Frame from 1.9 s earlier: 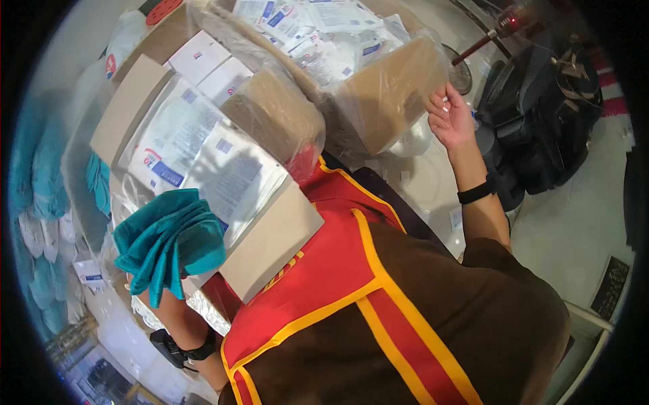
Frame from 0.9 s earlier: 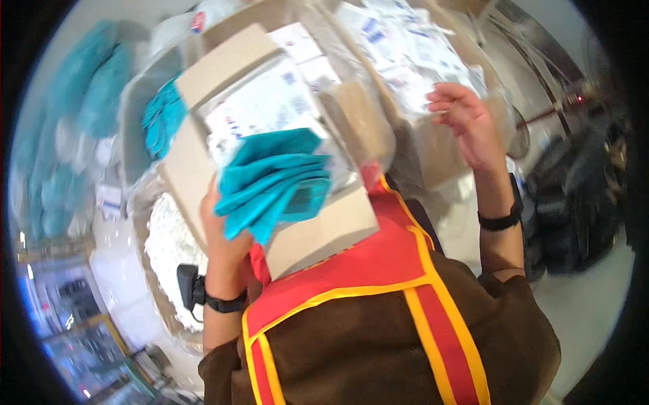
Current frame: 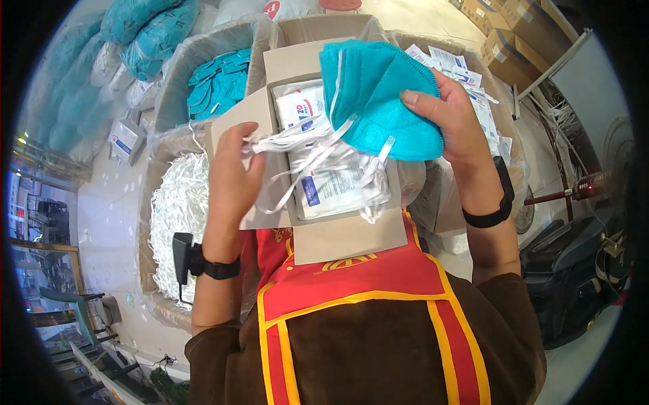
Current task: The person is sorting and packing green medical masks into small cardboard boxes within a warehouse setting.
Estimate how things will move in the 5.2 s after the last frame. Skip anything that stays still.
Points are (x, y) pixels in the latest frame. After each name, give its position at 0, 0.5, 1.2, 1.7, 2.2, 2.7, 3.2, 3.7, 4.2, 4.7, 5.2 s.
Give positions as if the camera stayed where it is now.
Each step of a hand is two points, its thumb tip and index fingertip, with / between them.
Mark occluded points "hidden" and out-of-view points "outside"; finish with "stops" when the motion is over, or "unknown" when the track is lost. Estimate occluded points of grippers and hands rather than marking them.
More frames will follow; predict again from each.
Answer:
stack of teal masks: (377, 99) (369, 117) (323, 141) (334, 171) (341, 172) (354, 240) (292, 291) (295, 171) (320, 107) (330, 147) (284, 252)
bunch of white mask straps: (319, 157) (351, 189) (348, 169) (364, 189) (368, 190) (362, 273) (434, 298) (390, 209) (333, 170) (363, 134) (434, 256)
left hand: (255, 154)/(251, 128) (330, 151)/(361, 127) (302, 163)/(310, 137) (323, 186)/(322, 167) (326, 192)/(324, 170) (319, 281)/(330, 265) (247, 324)/(248, 321) (267, 217)/(263, 207) (286, 155)/(291, 139) (313, 195)/(321, 166) (242, 291)/(237, 291)
right hand: (406, 94)/(387, 72) (381, 102)/(356, 89) (363, 171)/(353, 168) (375, 177)/(371, 183) (373, 204)/(365, 202) (399, 257)/(403, 243) (454, 300)/(474, 280) (398, 221)/(408, 211) (350, 165)/(310, 149) (357, 157)/(353, 146) (433, 282)/(449, 263)

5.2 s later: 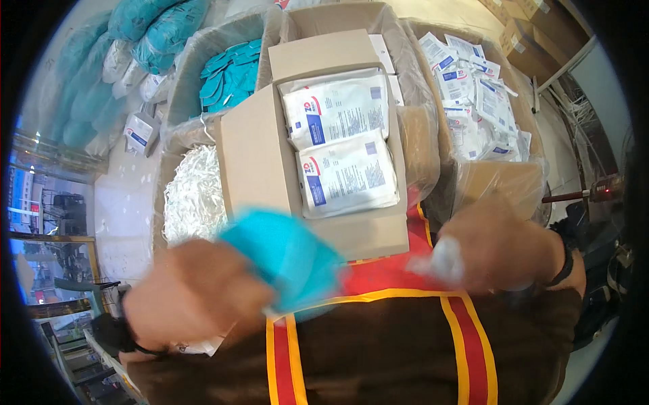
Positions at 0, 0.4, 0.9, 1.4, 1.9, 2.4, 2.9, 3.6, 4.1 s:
stack of teal masks: (284, 258) (244, 130) (291, 135) (292, 116) (294, 107) (298, 110) (307, 141) (270, 158) (345, 161)
bunch of white mask straps: (441, 263) (383, 151) (327, 195) (349, 178) (333, 190) (351, 168) (360, 142) (423, 156) (387, 179)
left hand: (243, 296)/(236, 298) (226, 181)/(210, 175) (265, 167)/(260, 154) (278, 155)/(265, 141) (275, 152)/(261, 138) (280, 151)/(275, 137) (302, 180)/(291, 163) (258, 175)/(233, 180) (341, 231)/(334, 185)
right hand: (439, 292)/(457, 271) (364, 156)/(358, 171) (309, 203)/(294, 199) (330, 189)/(313, 188) (317, 198)/(301, 188) (340, 167)/(324, 150) (337, 168)/(335, 150) (414, 171)/(398, 159) (361, 144)/(330, 127)

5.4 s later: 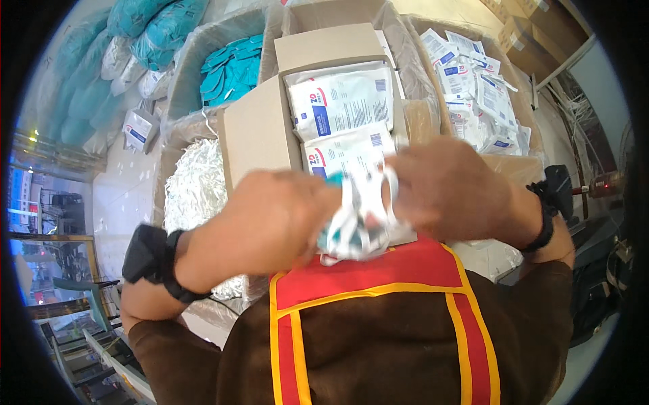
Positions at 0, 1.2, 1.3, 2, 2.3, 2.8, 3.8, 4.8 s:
stack of teal masks: (333, 208) (295, 147) (272, 157) (296, 71) (317, 137) (336, 282) (209, 113) hidden
bunch of white mask straps: (363, 208) (394, 115) (424, 119) (320, 175) (370, 105) (427, 284) (431, 168) (459, 157)
left hand: (312, 229)/(322, 209) (270, 190)/(270, 186) (251, 185)/(250, 179) (275, 88)/(278, 81) (296, 159)/(295, 137) (302, 314)/(299, 312) (205, 105)/(204, 94) (347, 183)/(346, 162)
right hand: (398, 203)/(401, 193) (405, 81)/(384, 87) (427, 87)/(406, 98) (329, 175)/(289, 170) (346, 128)/(329, 127) (440, 292)/(435, 276) (418, 188)/(414, 182) (463, 142)/(451, 142)

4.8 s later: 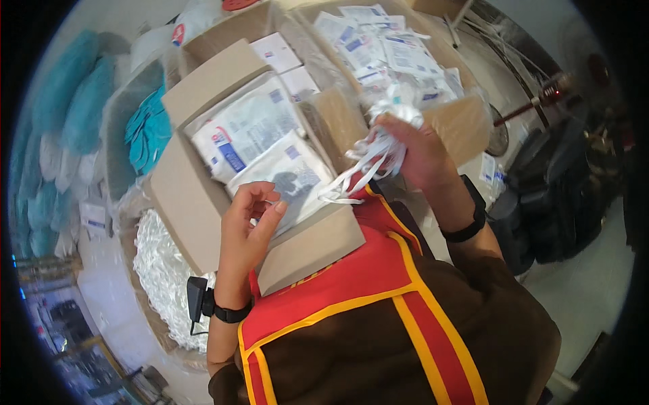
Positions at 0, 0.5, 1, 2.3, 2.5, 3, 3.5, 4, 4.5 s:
bunch of white mask straps: (385, 137) (275, 180) (123, 275) hidden hidden hidden hidden hidden hidden
white printed mask packet: (284, 180) (284, 180) (284, 180) (287, 212) (286, 214) (302, 219) (254, 220) (281, 251) (282, 211)
teal folded mask: hidden hidden hidden hidden hidden hidden (251, 208) (258, 225) (182, 198)
left hand: (282, 206)/(273, 186) (276, 201)/(253, 157) (122, 274)/(104, 262) (232, 198)/(234, 200) (233, 197)/(235, 203) (239, 184)/(242, 195) (200, 177)/(201, 184) (269, 231)/(260, 212) (168, 235)/(162, 236)
right hand: (383, 119)/(372, 124) (270, 202)/(251, 198) (279, 199)/(266, 190) (257, 201)/(257, 190) (248, 208)/(253, 195) (272, 208)/(266, 205) (279, 245)/(284, 233) (279, 270)/(275, 261) (270, 195)/(257, 159)

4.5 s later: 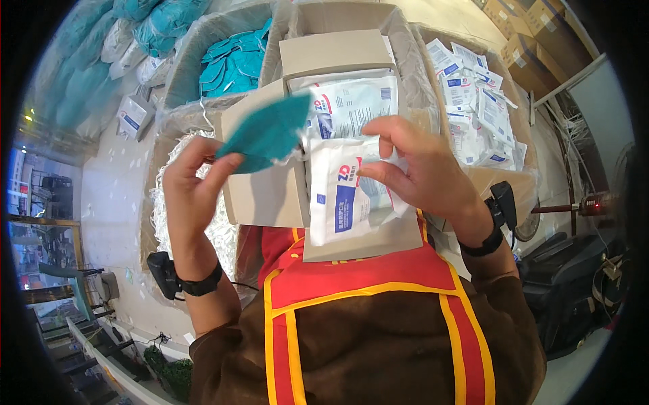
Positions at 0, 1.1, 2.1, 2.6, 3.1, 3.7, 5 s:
white printed mask packet: (355, 190) (361, 146) (395, 208) (426, 144) hidden hidden (378, 162)
white printed mask packet: (347, 104) (334, 99) (342, 183) (334, 186) (348, 224) (336, 186) (339, 124)
white printed mask packet: hidden hidden (343, 109) (343, 109) (343, 109) (343, 109) (332, 96)
teal folded mask: (266, 134) (192, 217) (301, 225) (310, 233) (259, 206) (258, 276) (185, 225)
teal folded mask: hidden hidden hidden hidden (342, 201) (342, 174) (187, 217)
left hand: (232, 160)/(225, 158) (131, 166)/(150, 192) (321, 168)/(323, 152) (313, 148)/(309, 160) (260, 136)/(253, 130) (283, 198)/(297, 179) (122, 173)/(144, 192)
right hand: (365, 171)/(369, 135) (346, 116)/(340, 89) (360, 165)/(350, 150) (353, 182)/(348, 178) (380, 212)/(372, 208) (367, 189)/(360, 181) (352, 113)/(343, 91)

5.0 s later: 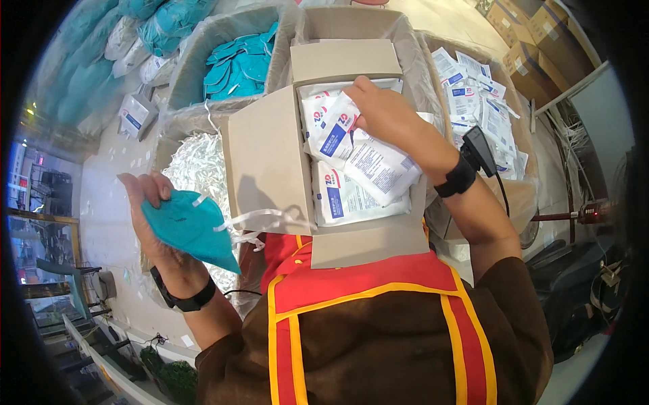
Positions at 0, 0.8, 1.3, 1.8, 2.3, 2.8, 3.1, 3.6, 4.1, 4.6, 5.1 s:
white printed mask packet: (383, 170) (399, 209) (451, 195) (477, 200) (475, 203) (485, 193) (477, 202) (492, 111) stops
white printed mask packet: (345, 132) (384, 209) hidden hidden hidden hidden (468, 188) (492, 111) stops
white printed mask packet: (340, 103) (360, 182) (352, 200) (354, 212) (363, 208) (393, 209) (470, 164) (506, 89) stops
white printed mask packet: hidden (350, 120) (350, 120) (350, 120) (350, 120) (350, 120) (350, 120) (350, 120) (350, 120) (350, 120) (332, 130)
teal folded mask: (191, 231) (300, 235) (289, 213) (258, 216) (272, 254) (279, 243) (226, 214) (242, 221) (275, 219) (242, 217) (269, 222)
teal folded mask: (193, 223) (318, 228) (299, 210) (265, 211) (283, 252) (286, 240) (231, 208) (248, 216) (284, 215) (244, 213) (277, 217)
teal folded mask: hidden hidden (359, 193) (365, 195) (374, 191) (335, 182) (207, 96) (268, 117) (335, 120) (244, 208) (283, 212)
left hand: (127, 176)/(149, 196) (337, 167)/(335, 167) (295, 114)/(303, 136) (265, 156)/(253, 140) (319, 215)/(326, 187) (288, 190)/(280, 184) (176, 131)/(180, 122) (207, 135)/(208, 132) (270, 130)/(268, 125) (179, 146)/(198, 174) (270, 149)/(257, 131)
right hand: (359, 121)/(351, 99) (388, 169)/(372, 156) (367, 249)/(368, 243) (393, 246)/(395, 241) (392, 246)/(383, 236) (435, 215)/(436, 201) (520, 146)/(519, 129) (510, 108)/(522, 108) (408, 112)/(389, 77) (336, 149)/(327, 127) (345, 127)/(348, 117)

